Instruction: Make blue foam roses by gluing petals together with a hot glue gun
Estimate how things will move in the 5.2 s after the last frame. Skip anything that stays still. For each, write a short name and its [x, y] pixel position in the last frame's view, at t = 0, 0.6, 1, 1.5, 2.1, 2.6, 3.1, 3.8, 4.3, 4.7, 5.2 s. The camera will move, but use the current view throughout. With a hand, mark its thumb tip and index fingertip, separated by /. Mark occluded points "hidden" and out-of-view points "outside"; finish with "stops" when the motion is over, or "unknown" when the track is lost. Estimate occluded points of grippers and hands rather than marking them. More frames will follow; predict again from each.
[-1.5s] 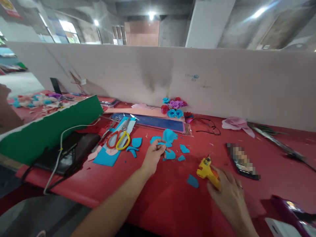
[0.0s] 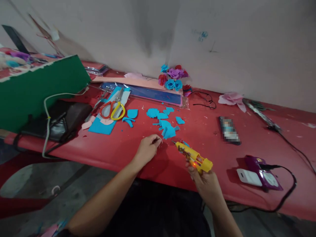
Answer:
blue foam rose: [168, 131] [161, 102] [164, 104] [166, 104] [166, 105] [165, 104] [165, 104] [166, 104] [166, 105] [168, 110] [170, 111]
yellow hot glue gun: [195, 157] [192, 109] [185, 117] [183, 117] [183, 117] [183, 117] [183, 117] [183, 117] [201, 112] [186, 117] [183, 118]
left hand: [161, 140]/[161, 144] [159, 108]/[158, 107] [161, 111]/[160, 109] [161, 112]/[161, 110] [161, 112]/[161, 109] [161, 112]/[161, 109] [161, 112]/[161, 109] [161, 111]/[161, 109] [160, 112]/[162, 111] [159, 115]/[164, 115] [159, 117]/[164, 115]
right hand: [188, 165]/[185, 162] [184, 114]/[183, 120] [179, 121]/[177, 120] [178, 121]/[175, 121] [178, 122]/[176, 124] [177, 122]/[175, 123] [178, 121]/[176, 122] [178, 122]/[177, 126] [193, 116]/[191, 128] [180, 121]/[179, 123] [178, 122]/[176, 123]

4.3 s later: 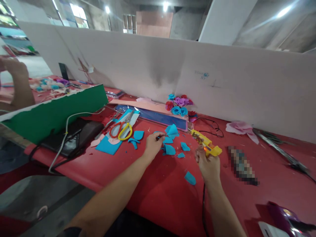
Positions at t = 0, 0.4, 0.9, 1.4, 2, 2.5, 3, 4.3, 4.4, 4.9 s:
blue foam rose: [172, 131] [173, 136] [175, 136] [174, 137] [174, 137] [174, 137] [174, 137] [196, 137] [196, 139] [195, 142]
yellow hot glue gun: [205, 143] [192, 146] [190, 147] [190, 146] [190, 147] [188, 147] [189, 147] [213, 153] stops
left hand: [165, 137]/[167, 136] [164, 140]/[169, 140] [163, 141]/[169, 140] [164, 142]/[168, 141] [163, 141]/[168, 140] [163, 142]/[168, 140] [164, 142]/[168, 141] [192, 145]/[190, 146] [192, 147]/[190, 147] [189, 149]/[188, 149]
right hand: [198, 146]/[197, 157] [185, 149]/[184, 150] [183, 150]/[181, 150] [184, 149]/[182, 150] [183, 150]/[181, 152] [182, 150]/[181, 151] [183, 149]/[181, 151] [197, 145]/[192, 144] stops

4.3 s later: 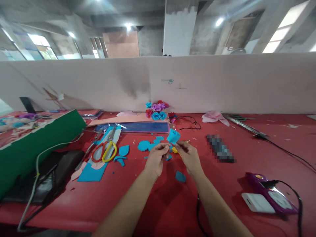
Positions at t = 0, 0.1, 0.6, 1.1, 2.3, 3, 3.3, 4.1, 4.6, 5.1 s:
right hand: [175, 144]/[173, 144] [175, 145]/[173, 145] [175, 146]/[173, 144] [173, 147]/[173, 146] [174, 147]/[177, 140] stops

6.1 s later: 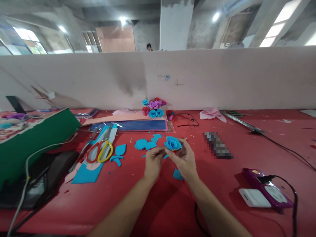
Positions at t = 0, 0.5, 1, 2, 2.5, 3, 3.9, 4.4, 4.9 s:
blue foam rose: [172, 144] [167, 144] [169, 142] [162, 137] [164, 141] [168, 144] [169, 146] stops
left hand: [167, 154]/[169, 152] [168, 152]/[170, 150] [169, 152]/[170, 151] [165, 146]/[165, 144] [164, 146]/[165, 143] [165, 147]/[166, 145] [167, 149]/[167, 146] stops
right hand: [167, 150]/[173, 141] [167, 151]/[168, 147] [167, 150]/[166, 147] [163, 152]/[160, 152] [168, 147]/[166, 146] [174, 144]/[171, 148] [175, 144]/[172, 143] [175, 142]/[172, 144] [175, 143]/[174, 144]

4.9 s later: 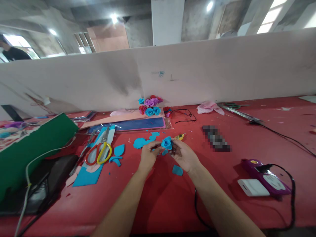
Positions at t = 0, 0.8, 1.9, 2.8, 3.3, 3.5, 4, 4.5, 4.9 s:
blue foam rose: [167, 144] [167, 145] [165, 143] [168, 146] [169, 151] [170, 153] [169, 155] [170, 156] [171, 157]
left hand: [164, 147]/[165, 144] [166, 148]/[167, 145] [164, 146]/[165, 144] [167, 148]/[168, 147] [168, 151]/[170, 151] [168, 152]/[170, 153] [167, 152]/[169, 154] [167, 154]/[168, 157] [166, 157]/[169, 159]
right hand: [172, 139]/[171, 141] [171, 140]/[169, 142] [171, 138]/[169, 143] [172, 141]/[169, 138] [170, 142]/[169, 146] [170, 141]/[171, 146] [168, 146]/[168, 149] [171, 150]/[166, 149] [170, 149]/[168, 152]

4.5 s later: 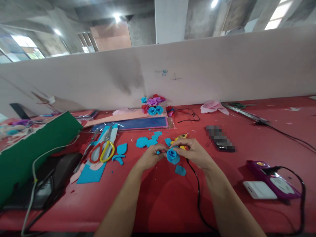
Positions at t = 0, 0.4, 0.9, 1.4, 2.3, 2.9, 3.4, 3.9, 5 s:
blue foam rose: [173, 155] [174, 157] [173, 155] [170, 149] [169, 147] stops
left hand: [169, 154]/[171, 157] [169, 156]/[171, 158] [170, 153]/[171, 155] [167, 150]/[168, 149] [166, 148]/[167, 147] [169, 149]/[170, 147] [171, 150]/[171, 149] [167, 147]/[168, 147] [167, 148]/[169, 147]
right hand: [174, 149]/[169, 148] [173, 149]/[171, 152] [173, 144]/[170, 140] [174, 143]/[173, 144] [175, 144]/[174, 139] [178, 138]/[176, 137] [174, 143]/[174, 143] [174, 142]/[174, 144] [173, 143]/[173, 145]

